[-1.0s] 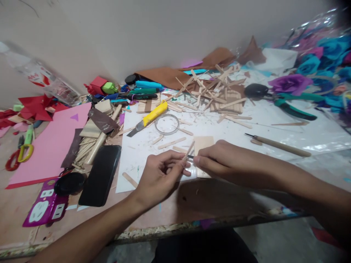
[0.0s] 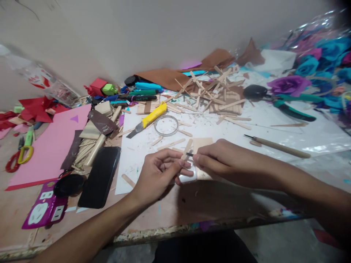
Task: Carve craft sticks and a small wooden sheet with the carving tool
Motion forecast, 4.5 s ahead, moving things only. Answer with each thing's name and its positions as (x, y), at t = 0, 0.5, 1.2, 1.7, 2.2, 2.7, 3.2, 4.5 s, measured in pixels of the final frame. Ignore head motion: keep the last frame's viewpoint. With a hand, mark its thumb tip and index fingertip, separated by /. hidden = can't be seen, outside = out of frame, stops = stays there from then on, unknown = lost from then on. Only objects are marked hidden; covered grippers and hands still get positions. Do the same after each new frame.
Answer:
thin wooden craft stick: (186, 150) (185, 151) (185, 152) (185, 152) (185, 150) (186, 154) (186, 155) (182, 163)
wooden-handled carving tool: (191, 155) (190, 155) (190, 157) (191, 157) (191, 156) (190, 154) (191, 157) (204, 156)
left hand: (188, 159)/(184, 159) (187, 159)/(183, 159) (189, 160)/(185, 164) (190, 161)/(187, 165) (188, 160)/(187, 162) (187, 159)/(183, 160) (188, 160)/(185, 162) (190, 164)/(190, 166)
right hand: (195, 159)/(212, 172) (193, 159)/(206, 171) (192, 160)/(204, 171) (195, 165)/(202, 168) (192, 162)/(202, 168) (191, 159)/(203, 168) (190, 160)/(199, 167) (195, 162)/(209, 167)

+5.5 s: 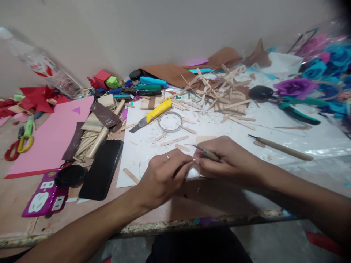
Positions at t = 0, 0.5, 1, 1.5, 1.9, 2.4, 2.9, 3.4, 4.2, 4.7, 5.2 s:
thin wooden craft stick: (192, 161) (192, 159) (197, 158) (200, 158) (207, 159) (208, 160) hidden hidden (207, 168) (208, 168) (205, 170)
wooden-handled carving tool: (209, 153) (214, 150) (215, 136) (216, 118) (248, 122) (270, 121) (258, 127) (241, 124) (244, 128) (245, 128) (245, 124)
left hand: (189, 165)/(194, 165) (193, 160)/(192, 164) (191, 159)/(192, 159) (192, 159)/(196, 155) (196, 162)/(210, 155) (205, 176)/(209, 159) (204, 186)/(211, 163) (207, 189)/(210, 163) (202, 181)/(210, 164) (200, 180)/(209, 163) (198, 179)/(208, 165)
right hand: (200, 161)/(208, 168) (200, 162)/(205, 167) (204, 141)/(205, 147) (217, 121)/(206, 120) (210, 120)/(208, 119) (256, 86)/(217, 116) (218, 118)/(229, 130) (291, 68)/(245, 135) (282, 89)/(246, 141) (284, 93)/(249, 142) (284, 84)/(248, 138)

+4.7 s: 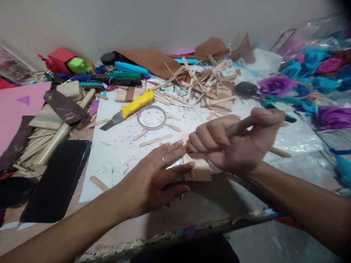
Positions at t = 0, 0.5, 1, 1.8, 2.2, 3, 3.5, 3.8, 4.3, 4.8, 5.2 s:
wooden-handled carving tool: (235, 129) (234, 123) (232, 122) (232, 124) (233, 125) (235, 134) (241, 121) (237, 123) (234, 127) (233, 130) (234, 130)
left hand: (184, 186)/(194, 166) (182, 185)/(193, 169) (183, 184)/(194, 169) (182, 183)/(194, 169) (182, 182)/(195, 169) (187, 184)/(198, 169) (183, 180)/(194, 169) (174, 173)/(193, 166) (173, 171)/(193, 165) (175, 172)/(193, 165) (175, 174)/(193, 165)
right hand: (286, 85)/(238, 145) (283, 74)/(237, 139) (268, 77)/(234, 138) (275, 76)/(234, 140) (273, 78)/(235, 141) (281, 95)/(231, 149) (291, 67)/(241, 139) (277, 68)/(239, 141) (270, 76)/(236, 144) (270, 78)/(236, 146) (276, 84)/(237, 149)

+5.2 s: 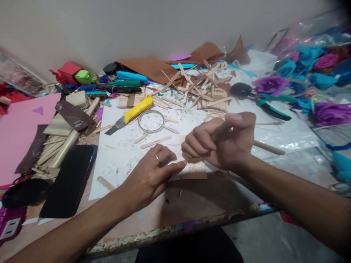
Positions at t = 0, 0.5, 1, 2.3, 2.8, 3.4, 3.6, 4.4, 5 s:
wooden-handled carving tool: (218, 132) (217, 132) (216, 131) (223, 128) (219, 142) (230, 144) (226, 156) (233, 190) (235, 173)
left hand: (174, 173)/(189, 165) (173, 172)/(190, 165) (173, 172)/(191, 164) (174, 175)/(193, 165) (179, 180)/(193, 167) (184, 184)/(191, 168) (184, 182)/(188, 172) (183, 178)/(184, 175) (184, 177)/(185, 175)
right hand: (245, 95)/(223, 148) (245, 93)/(222, 146) (234, 90)/(220, 145) (259, 86)/(223, 148) (225, 131)/(225, 158) (221, 161)/(236, 166) (222, 155)/(237, 167) (231, 231)/(249, 196) (263, 221)/(239, 184)

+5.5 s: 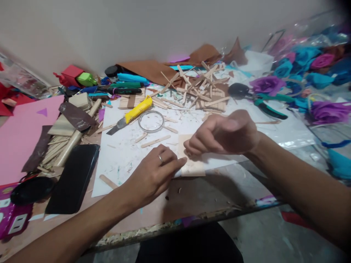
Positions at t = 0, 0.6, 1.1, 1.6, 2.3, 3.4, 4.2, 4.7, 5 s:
wooden-handled carving tool: (217, 133) (218, 126) (213, 129) (218, 130) (213, 136) (199, 151) (212, 161) (202, 139) (196, 146)
left hand: (175, 170)/(190, 163) (174, 170)/(188, 164) (175, 172)/(188, 166) (182, 173)/(187, 169) (186, 173)/(177, 184) (186, 177)/(190, 181) (180, 173)/(181, 175) (175, 160)/(177, 165) (175, 158)/(175, 165)
right hand: (231, 118)/(228, 150) (235, 88)/(223, 145) (226, 93)/(212, 147) (250, 81)/(221, 141) (233, 95)/(214, 151) (200, 129)/(202, 169) (225, 146)/(210, 177) (182, 150)/(184, 148) (187, 157)/(183, 156)

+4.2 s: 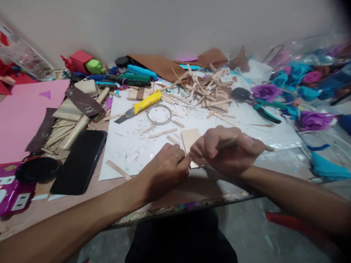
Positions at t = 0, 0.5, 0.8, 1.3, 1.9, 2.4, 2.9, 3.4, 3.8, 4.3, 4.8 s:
wooden-handled carving tool: (226, 144) (210, 132) (202, 140) (200, 142) (200, 142) (200, 143) (201, 144) (203, 142) (204, 141) (204, 142) (204, 144)
left hand: (186, 163)/(186, 166) (182, 150)/(183, 156) (182, 149)/(181, 156) (180, 150)/(180, 157) (179, 150)/(181, 155) (181, 150)/(182, 154) (181, 149)/(185, 152) (182, 149)/(184, 153) (182, 148)/(184, 152) (182, 148)/(184, 153) (184, 150)/(185, 155)
right hand: (241, 130)/(221, 160) (192, 140)/(193, 139) (193, 149)/(190, 147) (192, 149)/(190, 148) (192, 149)/(192, 149) (193, 151)/(191, 149) (194, 153)/(193, 151) (195, 151)/(193, 150) (192, 150)/(191, 147) (192, 151)/(190, 147) (194, 154)/(194, 152)

